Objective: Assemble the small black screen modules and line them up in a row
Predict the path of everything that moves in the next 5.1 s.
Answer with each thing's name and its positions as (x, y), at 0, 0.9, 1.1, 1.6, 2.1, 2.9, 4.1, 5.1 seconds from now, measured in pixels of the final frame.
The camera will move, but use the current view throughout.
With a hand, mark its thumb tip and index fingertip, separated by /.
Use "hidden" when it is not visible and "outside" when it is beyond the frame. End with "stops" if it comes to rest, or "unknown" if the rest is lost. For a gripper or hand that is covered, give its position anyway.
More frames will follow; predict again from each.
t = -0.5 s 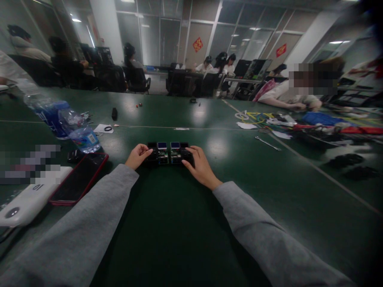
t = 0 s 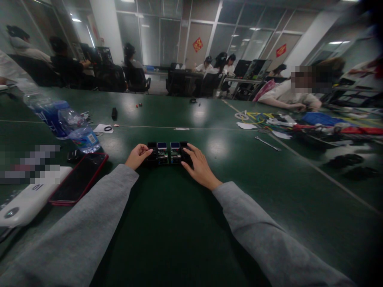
black plastic module case: (186, 153) (206, 151) (206, 151) (206, 151) (206, 151) (206, 151) (206, 148) (204, 148)
green circuit board with screen: (175, 153) (175, 151) (178, 149) (182, 148) stops
black plastic module case: (152, 153) (152, 153) (152, 153) (151, 153) (141, 149) (140, 146) stops
left hand: (152, 151)/(148, 150) (153, 151)/(148, 150) (153, 151)/(148, 150) (152, 151)/(148, 150) (138, 145)/(133, 145) (162, 163)/(168, 157) (150, 150)/(151, 143) (148, 150)/(150, 146)
right hand: (183, 163)/(184, 149) (176, 173)/(169, 158) (179, 168)/(174, 155) (182, 163)/(179, 153) (182, 163)/(179, 153) (182, 164)/(180, 151) (190, 158)/(194, 149) (196, 158)/(193, 150)

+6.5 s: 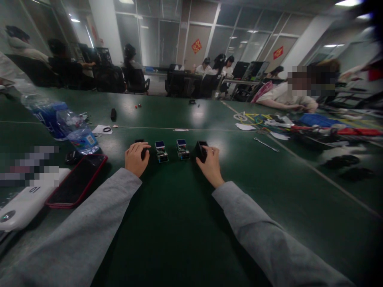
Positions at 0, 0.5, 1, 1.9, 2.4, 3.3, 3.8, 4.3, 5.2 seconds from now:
black plastic module case: (202, 150) (203, 151) (202, 150) (202, 150) (202, 150) (246, 175) (290, 200) (380, 249) (380, 249)
right hand: (199, 158)/(204, 147) (200, 159)/(204, 147) (200, 158)/(204, 146) (201, 157)/(206, 146) (206, 150)/(209, 148) (236, 177)/(243, 166) unknown

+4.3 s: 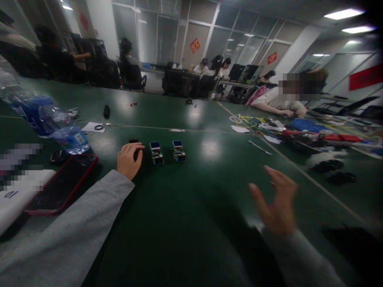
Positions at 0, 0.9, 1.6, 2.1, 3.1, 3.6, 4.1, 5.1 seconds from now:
black plastic module case: (354, 246) (354, 246) (354, 246) (354, 246) (354, 246) (325, 225) (307, 211) (161, 197)
green circuit board with screen: (178, 151) (179, 151) (179, 153) (184, 161) hidden hidden (311, 207) (161, 194)

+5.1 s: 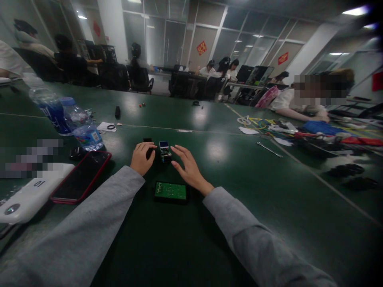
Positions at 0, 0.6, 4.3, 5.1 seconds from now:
black plastic module case: (148, 146) (154, 148) (307, 204) (162, 162)
green circuit board with screen: (165, 151) (172, 156) hidden hidden
left hand: (154, 151)/(156, 148) (160, 154)/(162, 150) (161, 156)/(163, 161) (161, 155)/(160, 149)
right hand: (173, 163)/(172, 149) (175, 166)/(173, 154) (284, 200)/(297, 185) (176, 204)/(172, 182)

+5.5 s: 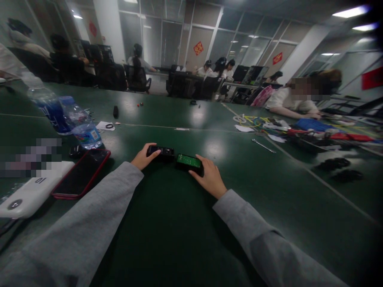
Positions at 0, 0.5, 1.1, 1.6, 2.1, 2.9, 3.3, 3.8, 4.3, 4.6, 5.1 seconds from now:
black plastic module case: (189, 164) (195, 158) stops
green circuit board with screen: (189, 161) (196, 155) stops
left hand: (158, 151)/(156, 145) (158, 151)/(156, 140) (156, 149)/(156, 142) (155, 149)/(159, 147) (154, 149)/(160, 148) (151, 146)/(151, 141) (156, 146)/(155, 141) (157, 147)/(154, 143) stops
right hand: (192, 170)/(197, 155) (199, 167)/(204, 153) (199, 166)/(203, 154) (199, 167)/(203, 154) (199, 166)/(204, 154) (144, 181)/(139, 173) (145, 183)/(140, 174) (179, 156)/(176, 151) (168, 157)/(169, 155) stops

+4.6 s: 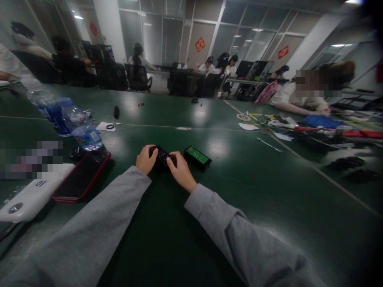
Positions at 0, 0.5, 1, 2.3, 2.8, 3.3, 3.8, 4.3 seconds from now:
left hand: (156, 149)/(156, 147) (156, 150)/(156, 146) (156, 149)/(156, 145) (165, 154)/(157, 140) (169, 159)/(159, 141) stops
right hand: (168, 159)/(169, 156) (169, 159)/(169, 156) (169, 159)/(168, 156) (172, 157)/(173, 149) (174, 155)/(176, 148) (173, 157)/(175, 148) (173, 157)/(175, 148) (173, 157)/(177, 151)

